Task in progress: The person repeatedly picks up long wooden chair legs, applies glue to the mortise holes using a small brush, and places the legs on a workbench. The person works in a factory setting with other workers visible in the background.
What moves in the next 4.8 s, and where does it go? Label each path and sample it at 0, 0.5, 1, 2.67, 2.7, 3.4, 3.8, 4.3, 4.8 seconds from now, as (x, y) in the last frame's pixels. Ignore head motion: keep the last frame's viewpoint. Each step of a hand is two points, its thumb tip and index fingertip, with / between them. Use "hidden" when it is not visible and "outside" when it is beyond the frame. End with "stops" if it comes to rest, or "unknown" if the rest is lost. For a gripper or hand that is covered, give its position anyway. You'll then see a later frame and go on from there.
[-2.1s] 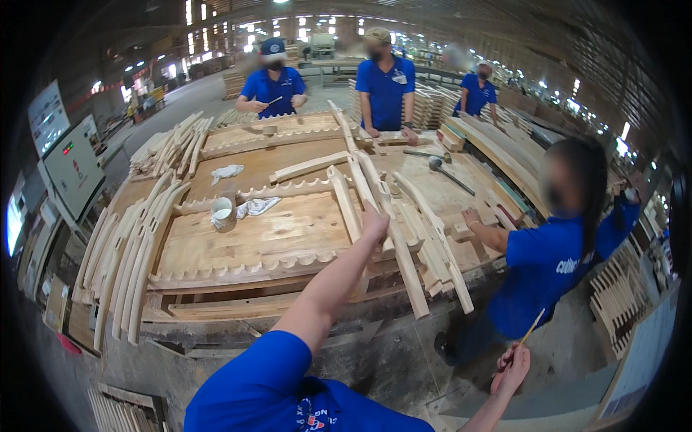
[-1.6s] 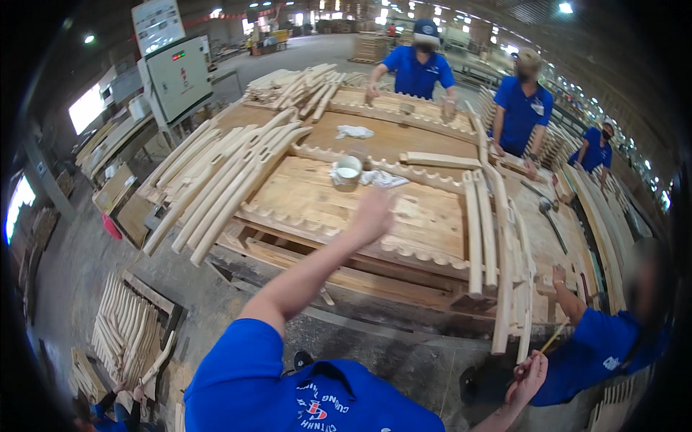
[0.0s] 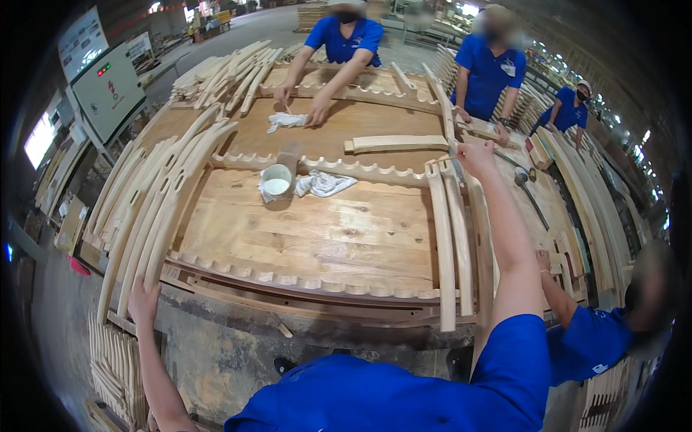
thin wooden glue brush: (449, 158) (453, 165) (452, 163) (302, 188) (298, 189) (292, 191) (238, 241) (236, 232) (235, 232)
long curved wooden chair leg: (171, 205) (199, 221) (198, 231) (212, 238) (210, 238) (216, 238) (214, 239) stops
left hand: (158, 289)/(143, 276) (210, 344)/(193, 335) (226, 344)/(208, 326) (240, 353)/(223, 330) (239, 353)/(223, 330) (239, 355)/(235, 335) (240, 354)/(236, 338) stops
right hand: (459, 156)/(460, 156) (463, 162)/(466, 162) (461, 169)/(464, 173) (302, 196)/(307, 198) (299, 196)/(305, 199) (293, 198)/(297, 202) (246, 242)/(256, 247) (240, 235)/(250, 234) (241, 236)/(246, 236)

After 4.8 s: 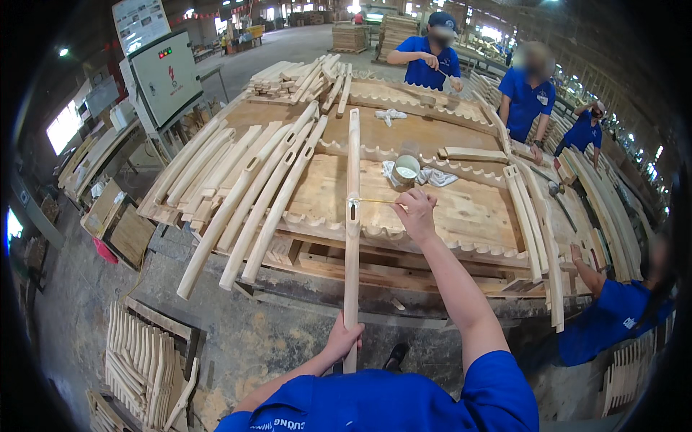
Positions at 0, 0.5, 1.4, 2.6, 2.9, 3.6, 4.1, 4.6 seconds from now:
thin wooden glue brush: (387, 202) (387, 214) (392, 219) (390, 199) (388, 190) (359, 191) (360, 170) (367, 171)
left hand: (362, 326)/(356, 315) (362, 326)/(355, 315) (363, 326)/(355, 314) (363, 324)/(356, 312) (365, 325)/(355, 309) stops
right hand: (393, 206)/(399, 205) (394, 217)/(400, 216) (402, 223)/(407, 222) (394, 205)/(400, 205) (394, 187)/(397, 187) (360, 198)/(363, 197) (361, 183)/(363, 181) (366, 170)/(365, 166)

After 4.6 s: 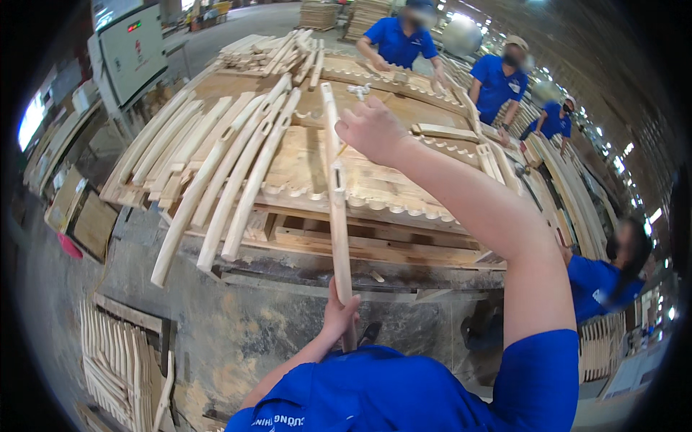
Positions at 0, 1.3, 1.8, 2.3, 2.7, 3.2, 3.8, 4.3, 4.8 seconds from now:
thin wooden glue brush: (351, 138) (544, 282) (510, 260) (444, 250) (385, 161) (297, 176) (309, 176) (308, 164) (319, 164)
long curved wooden chair leg: (336, 181) (474, 190) (472, 178) stops
long curved wooden chair leg: (259, 167) (259, 167) (261, 153) (257, 155) (285, 204) (283, 206) (292, 198) (293, 206) (291, 200)
left hand: (356, 300)/(334, 277) (481, 229)/(478, 237) (257, 219)/(238, 201) (232, 237)/(223, 221) (268, 339)/(251, 316) (276, 346)/(257, 317) (291, 346)/(269, 314) (285, 343)/(267, 313) (285, 335)/(281, 316)
right hand: (351, 136)/(349, 133) (544, 287)/(539, 289) (516, 260)/(510, 263) (451, 227)/(447, 231) (373, 164)/(371, 165) (287, 190)/(292, 188) (304, 174)/(307, 178) (297, 174)/(300, 175) (311, 164)/(314, 166)

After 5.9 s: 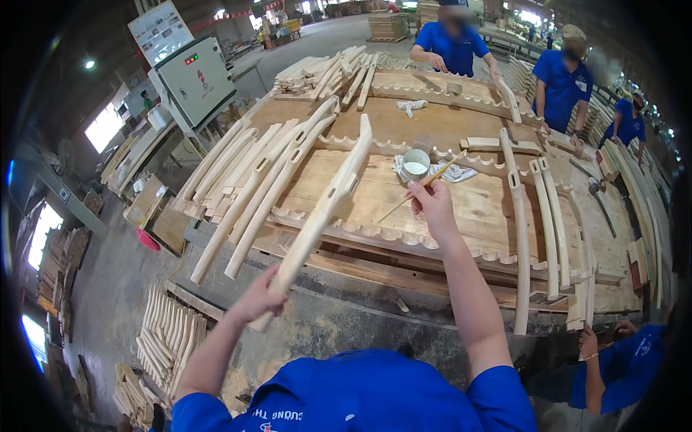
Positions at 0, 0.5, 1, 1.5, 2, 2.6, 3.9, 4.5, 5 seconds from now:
thin wooden glue brush: (419, 187) (414, 190) (405, 146) (361, 131) (352, 175) (336, 192) (426, 165) (437, 168) (432, 172)
long curved wooden chair leg: (333, 197) (336, 203) (342, 202) (336, 198) (335, 204) (331, 220) (354, 199) (350, 193) (349, 197)
left hand: (286, 303)/(283, 264) (314, 294)/(329, 312) (318, 302)/(328, 309) (331, 314)/(332, 313) (332, 312)/(332, 314) (333, 307)/(337, 310) (338, 323)/(332, 286) (351, 319)/(339, 295) (357, 321)/(350, 304)
right hand: (412, 183)/(413, 187) (410, 196)/(409, 199) (419, 168)/(414, 165) (369, 151)/(370, 151) (347, 172)/(351, 173) (336, 183)/(341, 185) (437, 158)/(437, 158) (443, 175)/(444, 177) (445, 176)/(448, 175)

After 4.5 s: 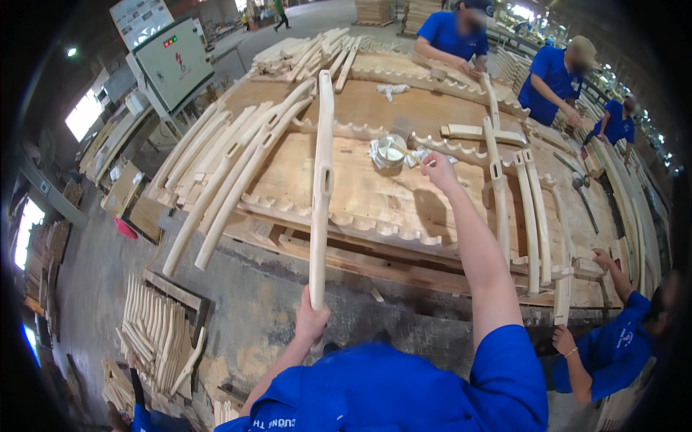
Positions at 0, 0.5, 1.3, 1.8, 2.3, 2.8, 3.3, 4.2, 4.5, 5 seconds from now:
thin wooden glue brush: (413, 157) (408, 160) (355, 184) (357, 174) (357, 182) (357, 197) (365, 191) (362, 180) stops
left hand: (324, 311)/(312, 287) (330, 314)/(323, 296) (328, 316)/(325, 307) stops
right hand: (419, 164)/(420, 165) (421, 165)/(424, 164) (365, 185)/(371, 194) (366, 177)/(374, 175) (365, 186)/(371, 185) (365, 201)/(372, 200) (372, 195)/(378, 195) (369, 187)/(376, 187) stops

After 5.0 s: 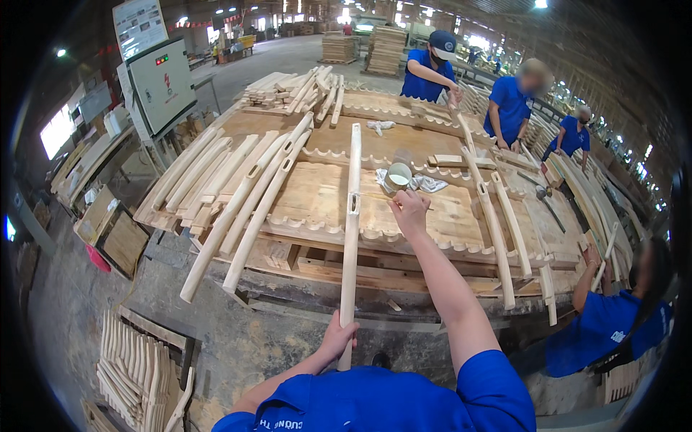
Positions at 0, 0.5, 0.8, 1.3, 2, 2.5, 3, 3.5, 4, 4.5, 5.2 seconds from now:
thin wooden glue brush: (384, 198) (390, 214) (382, 189) (354, 178) (356, 163) (353, 187) (360, 156) (397, 188) (546, 325) (568, 373) (533, 299)
long curved wooden chair leg: (354, 204) (354, 205) (354, 205) (354, 209) (353, 209) (349, 224) (354, 212) (357, 208) (518, 222) (532, 235) (546, 230)
left hand: (358, 324)/(351, 318) (358, 325)/(352, 316) (360, 325)/(352, 315) (364, 326)/(349, 303) (360, 327)/(348, 305) (357, 327)/(348, 306) (357, 328)/(346, 306) (353, 331)/(346, 309) (517, 281)/(511, 273) (549, 260)/(546, 262) (251, 207)/(243, 200)
right hand: (390, 203)/(395, 202) (393, 217)/(399, 216) (388, 186)/(390, 186) (357, 188)/(359, 189) (354, 178)/(355, 178) (356, 206)/(356, 203) (360, 178)/(359, 174) (406, 195)/(409, 203) (549, 324)/(544, 320) (569, 376)/(567, 373) (537, 299)/(529, 298)

